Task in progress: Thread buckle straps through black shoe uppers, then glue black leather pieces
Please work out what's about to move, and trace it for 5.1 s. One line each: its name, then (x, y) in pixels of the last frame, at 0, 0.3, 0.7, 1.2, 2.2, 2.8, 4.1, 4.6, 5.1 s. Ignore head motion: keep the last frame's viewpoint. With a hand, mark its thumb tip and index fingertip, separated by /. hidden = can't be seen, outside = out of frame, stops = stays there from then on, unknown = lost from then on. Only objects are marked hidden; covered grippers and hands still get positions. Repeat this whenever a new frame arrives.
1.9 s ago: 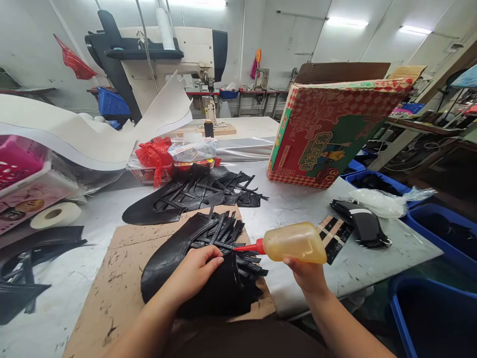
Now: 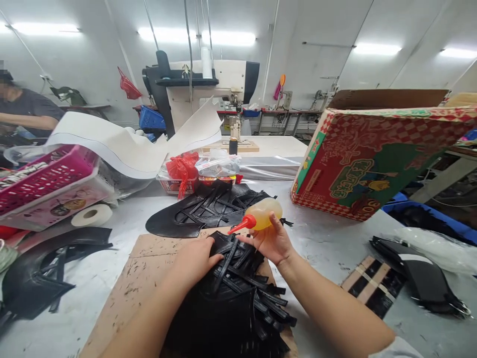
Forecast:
glue squeeze bottle with red nozzle: (261, 215) (255, 221) (260, 209) (248, 208) (247, 207) (252, 210) (323, 270) (315, 269) (313, 267)
black leather shoe upper with woven straps: (224, 293) (223, 296) (225, 294) (227, 294) (229, 295) (228, 294) (214, 292) (169, 222) (179, 217)
left hand: (220, 255)/(215, 248) (211, 251)/(216, 250) (222, 253)/(217, 246) (222, 258)/(219, 240) (222, 256)/(218, 238) (222, 254)/(218, 238) (166, 291)/(161, 270) (131, 217)/(130, 208) unknown
right hand: (271, 213)/(257, 213) (261, 221)/(250, 217) (261, 212)/(257, 204) (247, 209)/(246, 204) (245, 209)/(243, 200) (252, 212)/(248, 207) (338, 274)/(315, 263) (322, 272)/(312, 263) (318, 272)/(310, 264)

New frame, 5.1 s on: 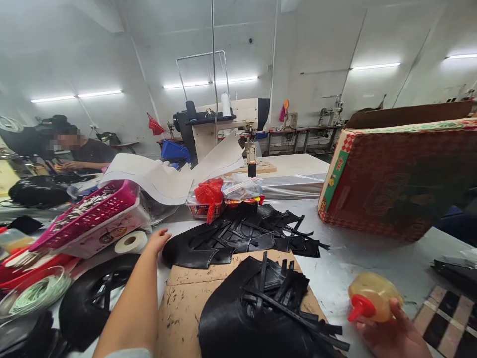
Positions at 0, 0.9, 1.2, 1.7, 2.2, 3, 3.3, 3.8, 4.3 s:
glue squeeze bottle with red nozzle: (373, 297) (397, 296) (417, 295) (393, 304) (387, 304) (386, 295) (335, 245) (285, 240) (299, 223)
black leather shoe upper with woven straps: (257, 310) (260, 319) (261, 320) (262, 317) (262, 318) (264, 319) (263, 324) (265, 326) (268, 326)
right hand: (382, 304)/(368, 293) (421, 303)/(382, 287) (448, 307)/(404, 285) (387, 322)/(384, 288) (380, 322)/(375, 297) (403, 309)/(372, 281) (346, 248)/(325, 241) (291, 237)/(277, 239) (304, 222)/(295, 224)

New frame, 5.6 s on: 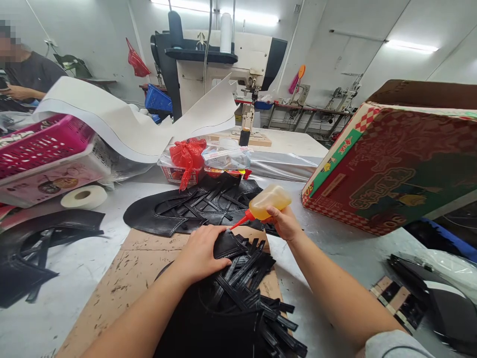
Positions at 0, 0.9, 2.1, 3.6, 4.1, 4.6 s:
glue squeeze bottle with red nozzle: (268, 203) (271, 206) (346, 295) hidden (342, 294) hidden
black leather shoe upper with woven straps: (227, 293) (225, 292) (225, 301) (158, 216) (159, 209) (156, 210)
left hand: (226, 259)/(229, 230) (225, 256)/(225, 227) (175, 308)/(165, 273) (110, 206)/(115, 202) (111, 229)/(122, 220) (109, 232)/(127, 215)
right hand: (266, 207)/(265, 193) (270, 208)/(265, 202) (364, 297)/(329, 282) unknown

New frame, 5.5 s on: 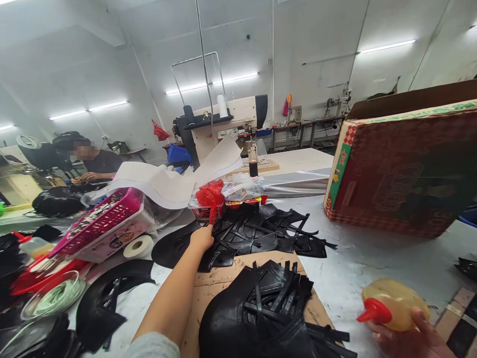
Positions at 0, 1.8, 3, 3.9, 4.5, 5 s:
glue squeeze bottle with red nozzle: hidden hidden (398, 308) (462, 328) (435, 314) (437, 313)
black leather shoe upper with woven straps: (261, 314) (261, 314) (261, 314) (265, 322) (268, 328) (265, 321)
left hand: (215, 236)/(212, 232) (215, 237)/(212, 233) (220, 258)/(220, 260) (303, 343)/(304, 332) (252, 274)/(252, 268) (299, 320)/(292, 311)

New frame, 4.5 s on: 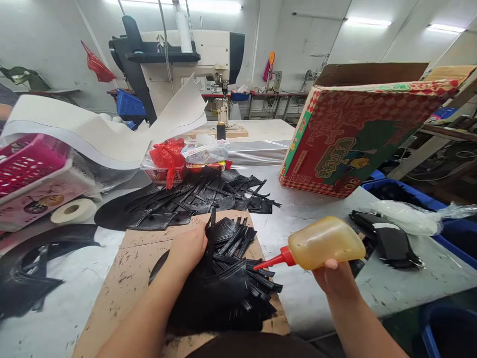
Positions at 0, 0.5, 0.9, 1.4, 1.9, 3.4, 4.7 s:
glue squeeze bottle with red nozzle: (323, 245) (324, 244) (321, 255) (319, 260) (315, 258) (248, 195) (239, 196)
left hand: (202, 234)/(204, 229) (235, 263)/(232, 257) (243, 275)/(245, 274) (243, 270)/(248, 271) (244, 269)/(249, 269) (211, 246)/(206, 227) (210, 245)/(205, 237)
right hand: (325, 260)/(318, 230) (330, 263)/(323, 235) (316, 271)/(318, 244) (311, 276)/(312, 254) (312, 273)/(307, 253) (249, 198)/(244, 193) (236, 200)/(233, 195)

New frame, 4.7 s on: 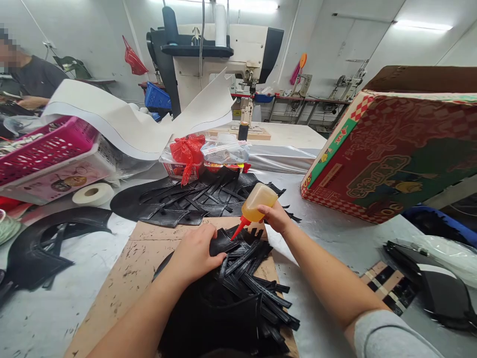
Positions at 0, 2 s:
black leather shoe upper with woven straps: (224, 292) (216, 304)
left hand: (221, 252)/(216, 242) (139, 320)/(138, 281)

